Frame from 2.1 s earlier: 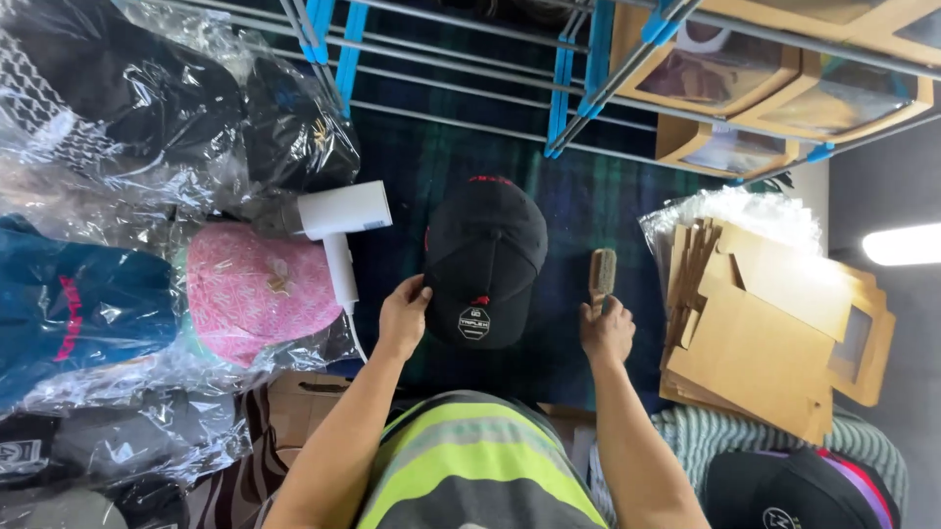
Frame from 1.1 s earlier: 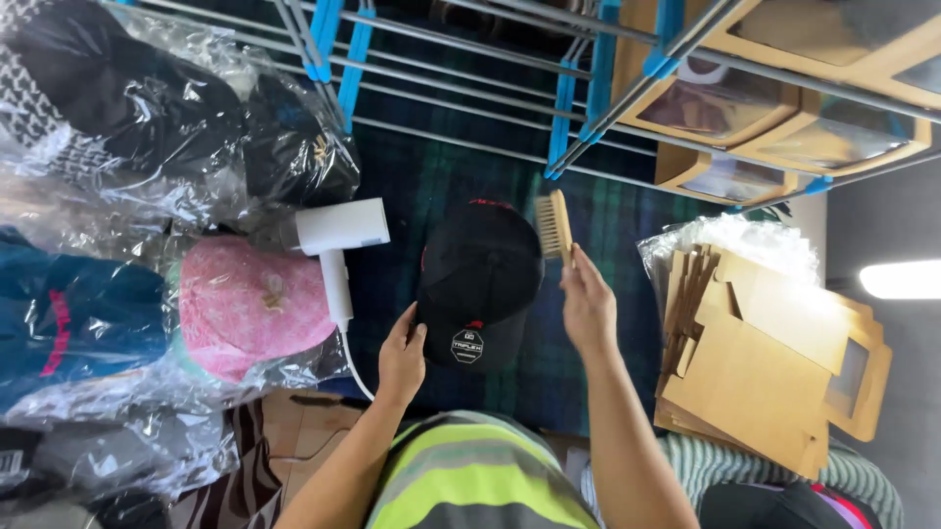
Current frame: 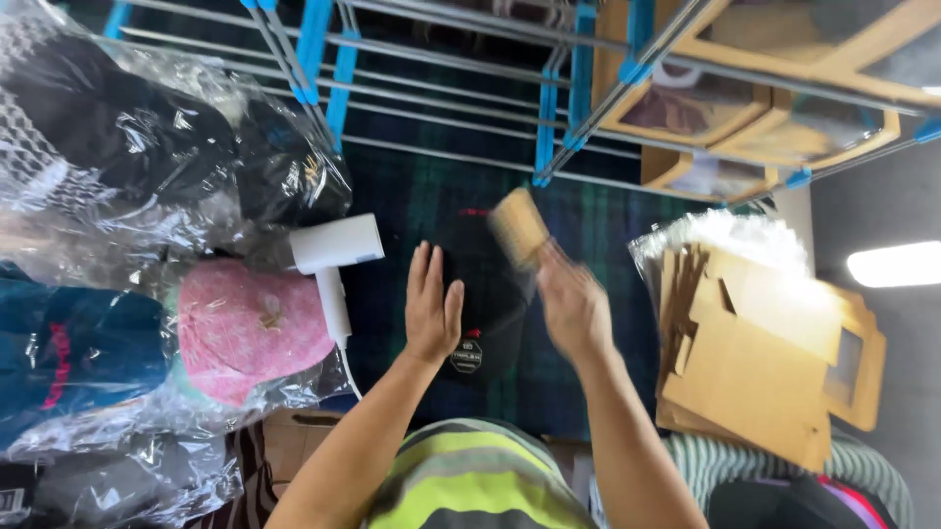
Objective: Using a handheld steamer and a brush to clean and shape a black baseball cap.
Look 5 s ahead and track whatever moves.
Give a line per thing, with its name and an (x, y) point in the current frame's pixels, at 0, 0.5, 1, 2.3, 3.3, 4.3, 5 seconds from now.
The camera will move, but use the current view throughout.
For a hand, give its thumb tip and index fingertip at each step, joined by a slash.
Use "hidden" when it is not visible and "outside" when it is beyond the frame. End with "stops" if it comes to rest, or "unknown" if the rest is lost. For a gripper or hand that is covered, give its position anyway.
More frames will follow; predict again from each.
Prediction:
wooden brush: (526, 240) (539, 288) (534, 229) (489, 228) (421, 203) (390, 273) (492, 200)
black baseball cap with red lettering: (485, 291) (484, 279) (478, 280) (480, 285) (467, 277) (469, 283) (474, 288)
left hand: (458, 284)/(439, 249) (447, 282)/(432, 245) (428, 315)/(411, 292) (461, 244)/(464, 212) (399, 217)/(400, 211) (382, 302)/(373, 282) (481, 192)/(469, 198)
right hand: (544, 271)/(539, 249) (545, 300)/(542, 292) (546, 241)/(539, 225) (542, 290)/(540, 283) (525, 244)/(522, 229) (534, 248)/(533, 231) (540, 251)/(537, 233)

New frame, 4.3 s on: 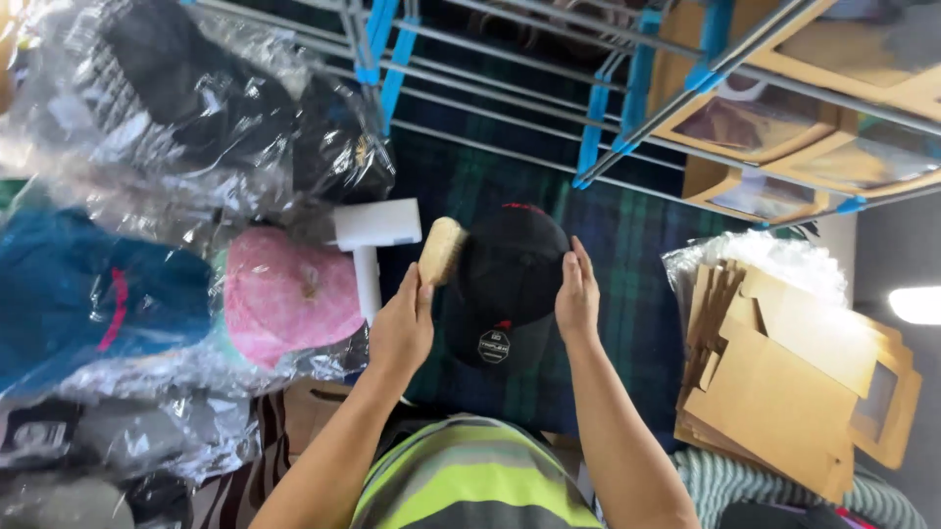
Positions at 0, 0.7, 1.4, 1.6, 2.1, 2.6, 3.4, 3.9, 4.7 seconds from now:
wooden brush: (437, 262) (541, 202) (443, 292) (410, 311) (535, 284) (469, 359) (586, 347) (611, 323) (621, 326)
left hand: (424, 289)/(415, 269) (531, 194)/(516, 199) (436, 316)/(432, 299) (409, 335)/(417, 338) (439, 339)/(423, 322) (423, 327)/(438, 326) (451, 330)/(452, 323) stops
right hand: (575, 254)/(574, 238) (579, 258)/(577, 241) (578, 259)/(574, 242) (548, 293)/(552, 307) (538, 325)/(554, 307) (494, 389)/(498, 364) (601, 372)/(609, 361) (618, 350)/(627, 347) (624, 350)/(634, 345)

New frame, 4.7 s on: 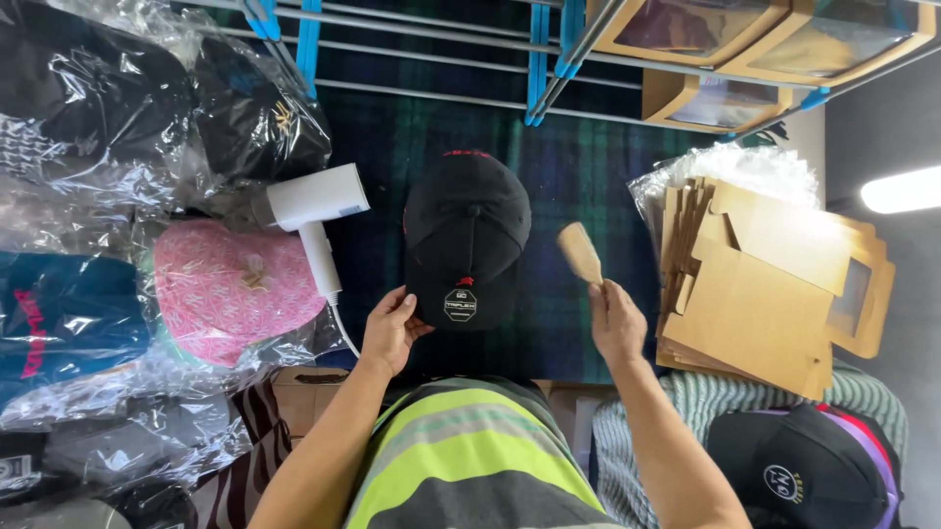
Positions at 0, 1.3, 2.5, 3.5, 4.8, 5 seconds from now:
wooden brush: (585, 263) (560, 237) (449, 173) (482, 169) (385, 262) (398, 317)
black baseball cap with red lettering: (466, 235) (463, 238) (485, 221) (454, 228) (454, 228) (464, 229)
left hand: (413, 296)/(416, 288) (410, 297)/(413, 287) (439, 220)/(427, 183) (480, 190)/(471, 164) (414, 295)/(416, 293) (368, 307)/(377, 293)
right hand: (591, 287)/(601, 280) (564, 260)/(548, 285) (450, 294)/(455, 258) (537, 219)/(540, 216) (436, 309)/(431, 273) (443, 339)/(437, 313)

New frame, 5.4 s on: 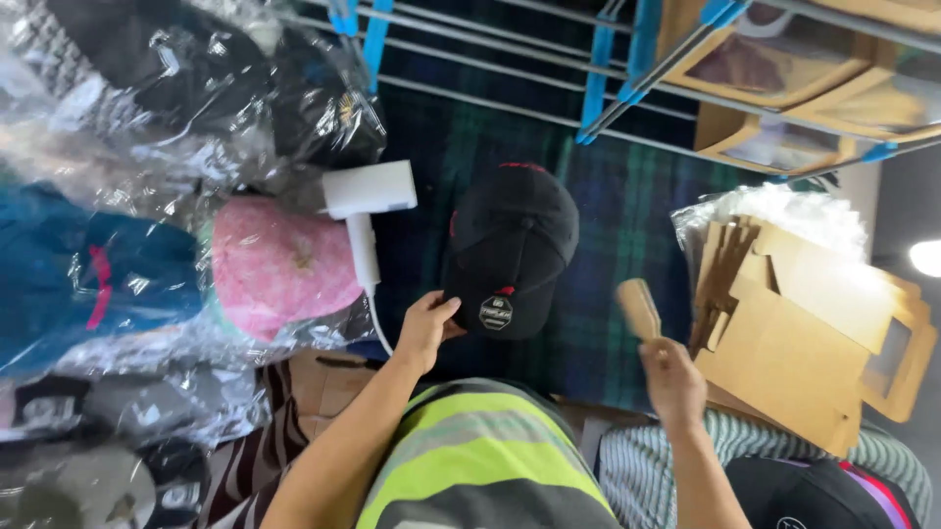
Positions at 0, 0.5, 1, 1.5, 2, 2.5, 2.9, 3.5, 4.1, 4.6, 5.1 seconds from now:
wooden brush: (643, 319) (613, 279) stops
white handheld steamer: (368, 197) (367, 199) (348, 171) (531, 140) (592, 154) (579, 153) (583, 159) (589, 164) (587, 153) (435, 123) (408, 148)
black baseball cap with red lettering: (510, 248) (508, 255) (508, 255) (494, 260) (494, 259) (492, 261) (492, 262) (493, 261) (494, 264) (506, 255) (508, 255)
left hand: (458, 301)/(454, 293) (373, 240)/(350, 243) (367, 216)/(343, 205) (482, 190)/(466, 158) (527, 190)/(527, 158) (514, 187)/(515, 153) (511, 190)/(515, 154) (509, 200)/(517, 164) (513, 190)/(514, 169) (423, 163)/(405, 170) (400, 189)/(381, 185)
right hand: (643, 350)/(650, 347) (608, 306)/(621, 299) (576, 276)/(594, 263) (498, 244)/(567, 197) (501, 245)/(577, 211) (498, 247)/(575, 211) (518, 244)/(573, 214) (514, 244)/(577, 209) (516, 248)/(580, 211) stops

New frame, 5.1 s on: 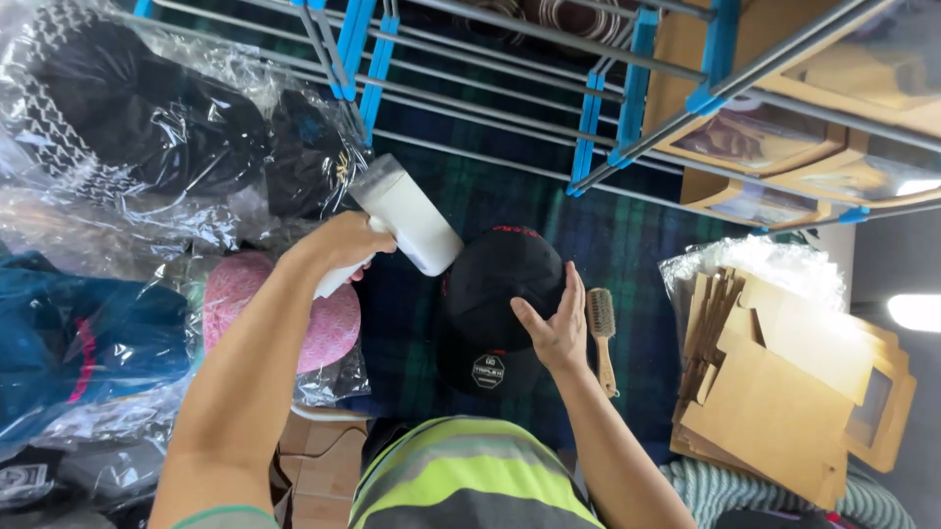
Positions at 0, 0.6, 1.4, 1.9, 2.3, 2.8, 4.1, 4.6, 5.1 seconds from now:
white handheld steamer: (403, 220) (479, 216) (560, 215) (463, 236) (387, 295) (393, 254) (468, 238) (440, 384) (447, 365)
left hand: (393, 252)/(375, 243) (468, 252)/(439, 234) (512, 227)/(507, 225) (451, 276)/(423, 262) (392, 329)/(384, 325) (395, 287)/(385, 286) (452, 279)/(430, 254) (436, 385)/(413, 399) (456, 374)/(438, 400)
right hand: (515, 305)/(572, 265) (511, 302)/(571, 266) (526, 296)/(571, 267) (538, 266)/(559, 252) (539, 271)/(559, 253) (544, 271)/(559, 251) (562, 273)/(557, 249) (558, 273)/(560, 248) (550, 275)/(555, 252)

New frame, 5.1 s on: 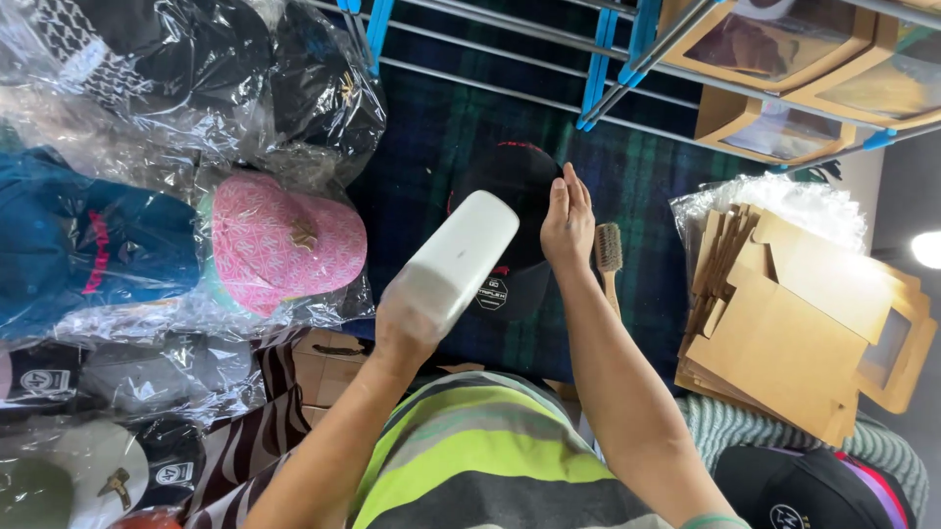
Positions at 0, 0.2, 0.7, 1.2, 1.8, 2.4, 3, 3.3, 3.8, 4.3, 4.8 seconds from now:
white handheld steamer: (453, 263) (430, 294) (454, 272) (442, 270) (664, 201) (569, 114) (571, 133) (547, 119) (520, 131) (582, 149) (637, 194)
left hand: (462, 273)/(443, 296) (458, 292)/(438, 319) (467, 278)/(448, 307) (434, 308)/(403, 305) (564, 255)/(574, 221) (504, 141)/(509, 141) (498, 139)/(512, 144) (503, 140)/(512, 141) (487, 149)/(503, 151) (518, 128)/(530, 129) (510, 132)/(517, 139)
right hand: (560, 187)/(566, 167) (565, 182)/(572, 165) (565, 181)/(571, 162) (581, 230)/(572, 221) (626, 229)/(642, 212) (573, 157)/(594, 133) (584, 183)/(614, 165) (553, 165)/(582, 153) (536, 175)/(562, 158) (592, 198)/(616, 181) (647, 209)/(635, 227)

